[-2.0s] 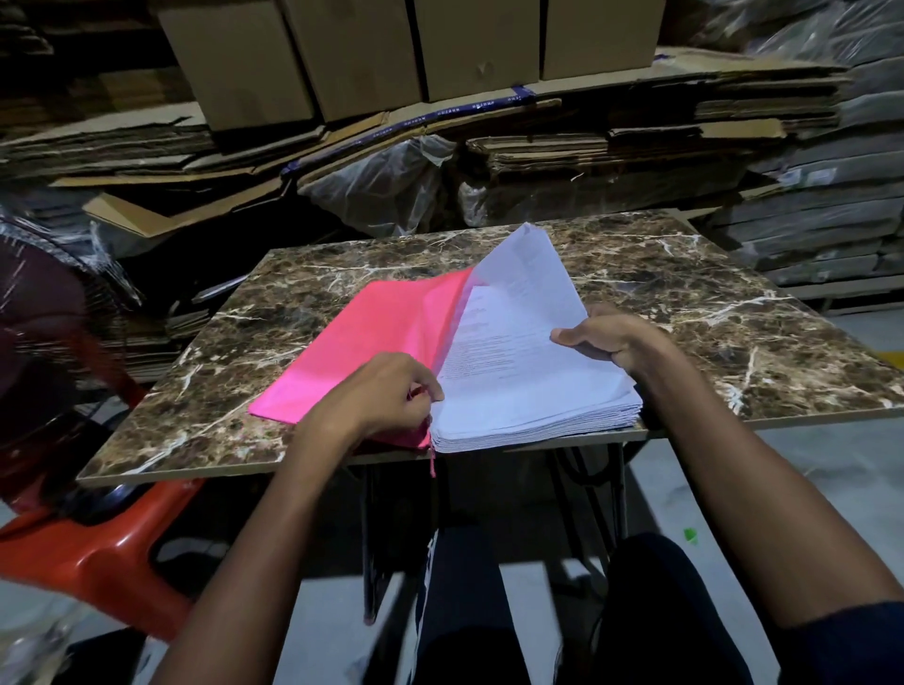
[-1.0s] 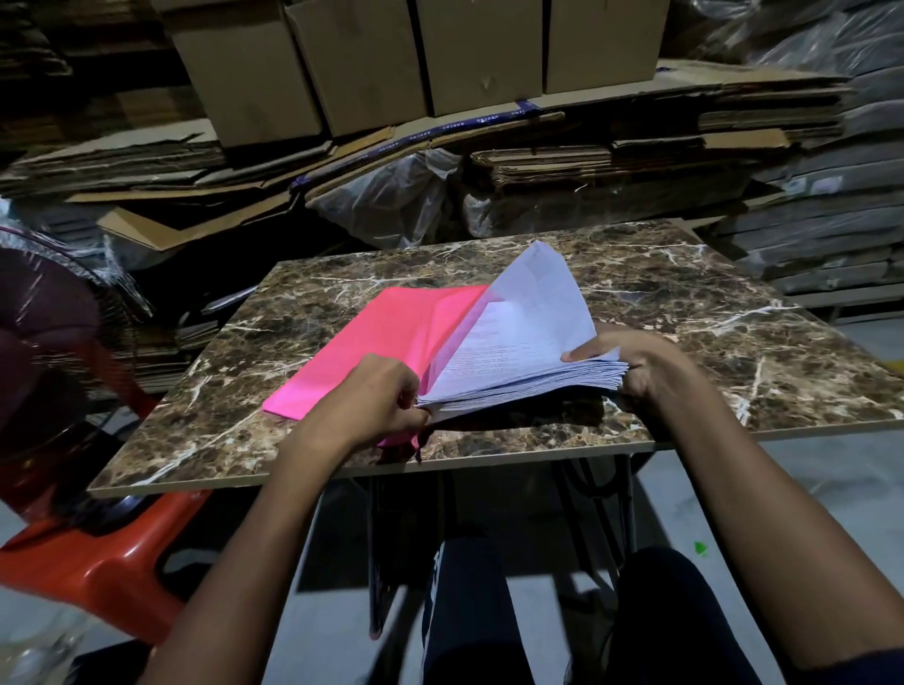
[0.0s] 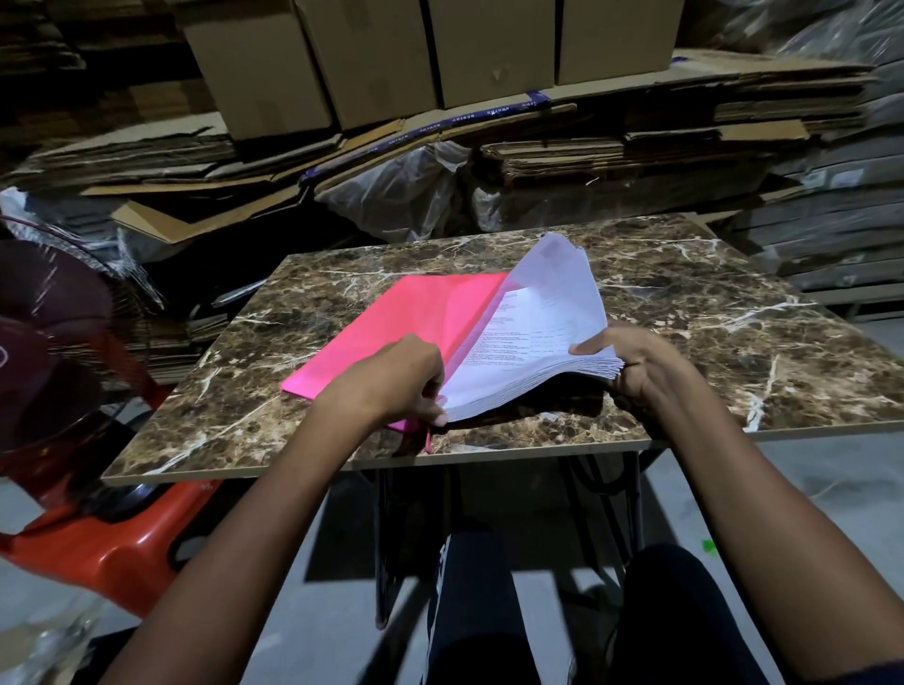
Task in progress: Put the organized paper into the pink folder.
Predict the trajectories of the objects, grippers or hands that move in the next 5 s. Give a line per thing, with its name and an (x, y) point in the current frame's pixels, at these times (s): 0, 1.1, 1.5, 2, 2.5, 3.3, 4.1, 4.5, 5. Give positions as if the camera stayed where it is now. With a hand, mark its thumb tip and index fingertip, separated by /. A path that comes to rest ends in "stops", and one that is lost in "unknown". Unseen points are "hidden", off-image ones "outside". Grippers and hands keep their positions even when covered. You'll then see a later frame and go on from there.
pink zip folder: (398, 333) (403, 321) (404, 320) (410, 312) (414, 313) (406, 334) stops
stack of white printed papers: (527, 333) (524, 316) (520, 327) (519, 322) (516, 325) (527, 355) (527, 372) (522, 362) (523, 360)
left hand: (443, 420)/(410, 406) (423, 384)/(406, 388) (427, 386)/(412, 388) (421, 374)/(409, 358) (409, 414)/(413, 399) (495, 317)/(478, 318) (496, 307)/(487, 320) (471, 327)/(466, 339) (479, 325)/(475, 341)
right hand: (572, 356)/(564, 347) (583, 353)/(571, 337) (566, 359)/(571, 324) (566, 360)/(571, 324) (550, 357)/(562, 328) (576, 281)/(602, 264) (565, 290)/(579, 277) (554, 334)/(572, 338) (559, 336)/(572, 343)

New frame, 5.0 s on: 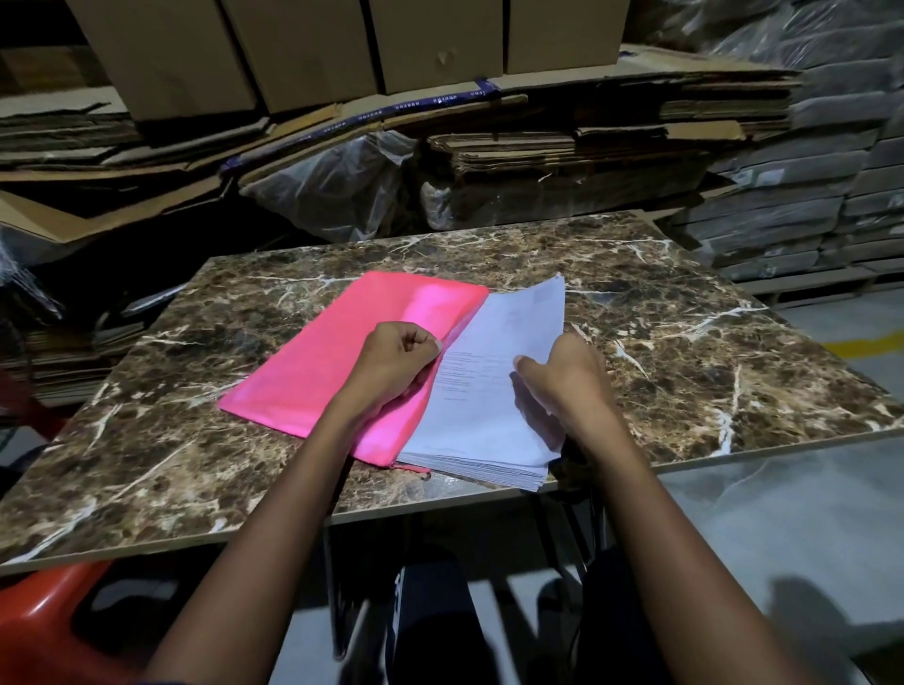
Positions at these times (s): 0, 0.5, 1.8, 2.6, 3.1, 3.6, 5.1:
pink zip folder: (353, 359) (359, 359) (355, 349) (400, 337) (406, 334) (400, 333) (378, 330)
stack of white printed papers: (484, 381) (486, 381) (470, 368) (501, 359) (500, 359) (495, 359) (478, 349)
left hand: (434, 344)/(430, 362) (434, 333)/(436, 348) (419, 348)/(418, 370) (409, 413)/(388, 404) (377, 422)/(373, 404) (371, 419)/(371, 404) (388, 388)/(347, 354)
right hand: (523, 355)/(535, 360) (516, 354)/(540, 337) (502, 360)/(532, 329) (526, 355)/(565, 330) (531, 362)/(570, 338) (522, 362)/(563, 332) (500, 373)/(523, 343)

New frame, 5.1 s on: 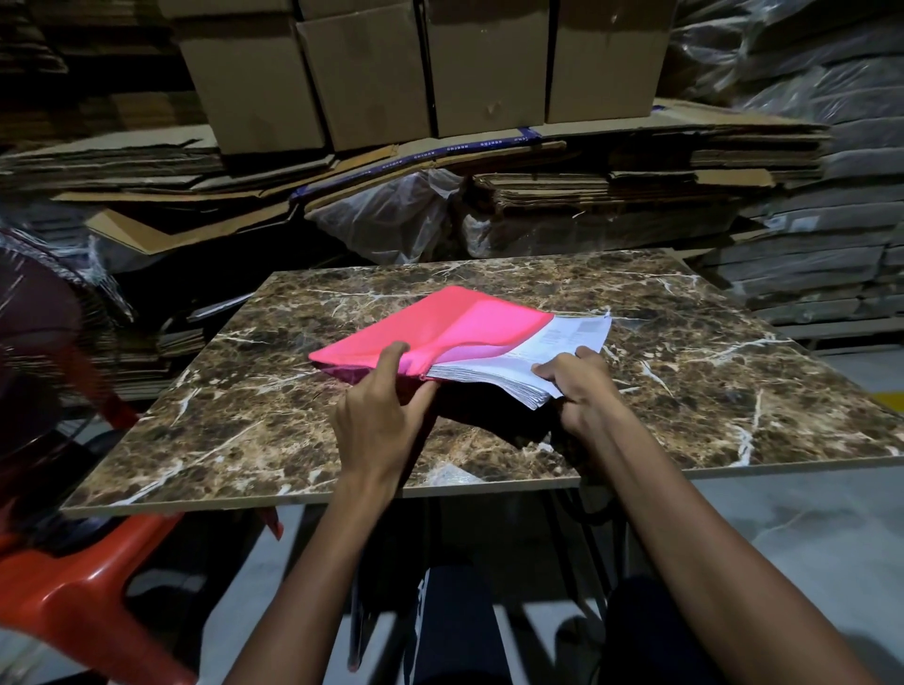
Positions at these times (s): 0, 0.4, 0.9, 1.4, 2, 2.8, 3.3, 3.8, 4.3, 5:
pink zip folder: (431, 332) (432, 328) (413, 334) (409, 336) (400, 353) (405, 364) (415, 379) (412, 378) (408, 378) (413, 369)
stack of white printed papers: (514, 359) (499, 357) (482, 362) (480, 367) (491, 371) (507, 380) (527, 381) (527, 381) (524, 378) (510, 374)
left hand: (436, 383)/(403, 351) (406, 372)/(401, 360) (395, 384)/(396, 375) (397, 388)/(398, 378) (417, 414)/(421, 437) (440, 411)/(429, 418) (477, 323)/(469, 326) (449, 300)/(441, 309) (445, 295)/(437, 305) (510, 382)/(472, 378)
right hand: (534, 380)/(555, 357) (498, 370)/(559, 344) (485, 371)/(548, 341) (504, 397)/(503, 348) (523, 399)/(524, 353) (521, 397)/(528, 391) (548, 390)/(561, 383) (549, 345)/(561, 351) (557, 351)/(563, 363) (540, 346)/(552, 366)

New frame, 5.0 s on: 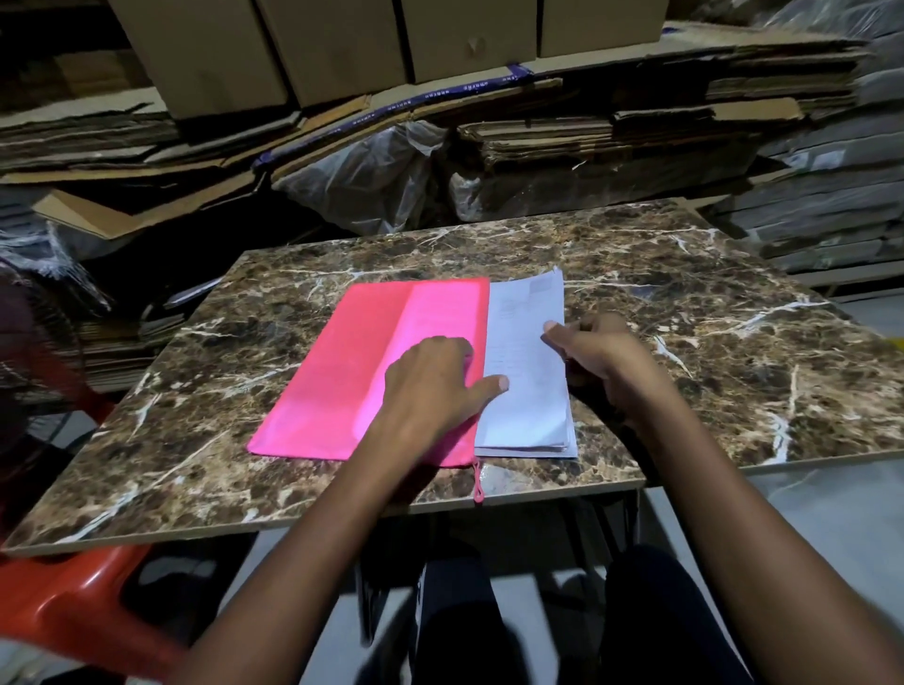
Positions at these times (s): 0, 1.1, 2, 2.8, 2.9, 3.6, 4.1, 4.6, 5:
pink zip folder: (393, 364) (392, 370) (389, 374) (387, 376) (387, 376) (384, 373) (382, 375) (378, 390) (373, 393)
stack of white printed papers: (506, 362) (492, 358) (496, 389) hidden hidden hidden hidden hidden hidden
left hand: (504, 375)/(462, 370) (460, 372)/(469, 389) (450, 310)/(442, 344) (451, 324)/(447, 309) (455, 327)/(451, 312) (458, 391)/(458, 375) (458, 437)/(466, 425) (441, 472)/(451, 449) (431, 484)/(443, 455)
right hand: (539, 327)/(553, 350) (516, 356)/(506, 359) (485, 334)/(478, 330) (469, 348)/(473, 346) (473, 352)/(478, 352) (494, 443)/(478, 431) (482, 478)/(496, 460) (454, 512)/(484, 479) (482, 504)/(481, 488)

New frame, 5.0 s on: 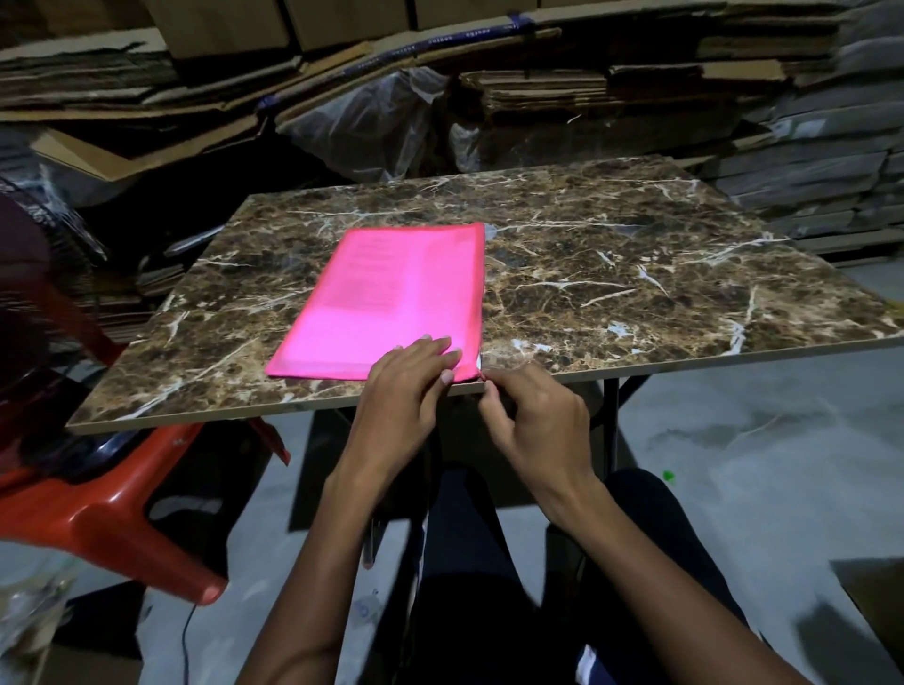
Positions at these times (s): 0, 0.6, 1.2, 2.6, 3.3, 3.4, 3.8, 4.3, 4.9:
pink zip folder: (393, 297) (396, 302) (396, 306) (424, 298) (435, 305) (438, 305) (432, 304) (437, 307) (443, 303)
left hand: (443, 374)/(452, 354) (454, 377)/(454, 359) (443, 374)/(447, 359) (494, 318)/(491, 337) (507, 321)/(488, 287) (506, 324)/(489, 289) (501, 326)/(484, 295) (537, 272)/(537, 250) (460, 273)/(461, 258)
right hand: (488, 382)/(487, 375) (500, 384)/(492, 371) (469, 394)/(461, 385) (529, 318)/(526, 324) (562, 254)/(571, 265) (566, 247)/(577, 260) (565, 244)/(571, 261) (571, 234)/(584, 253) (508, 289)/(514, 267)

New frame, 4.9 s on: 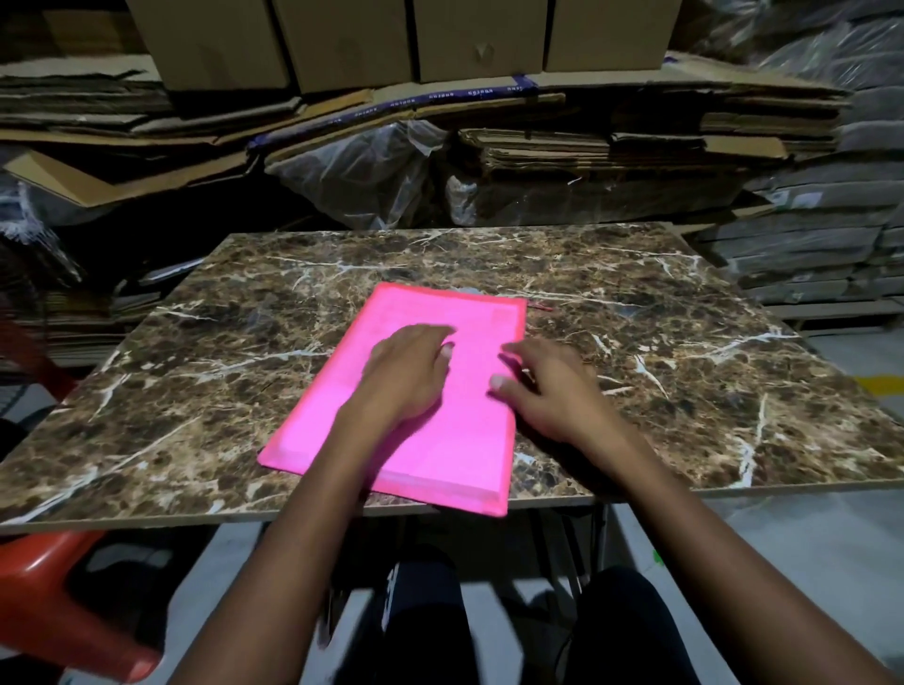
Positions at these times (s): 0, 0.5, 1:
pink zip folder: (417, 386) (301, 347) (280, 336)
left hand: (438, 354)/(442, 334) (287, 350)/(290, 333) (262, 340)/(268, 322)
right hand: (490, 380)/(499, 350) (347, 350)/(350, 329) (324, 337)/(327, 316)

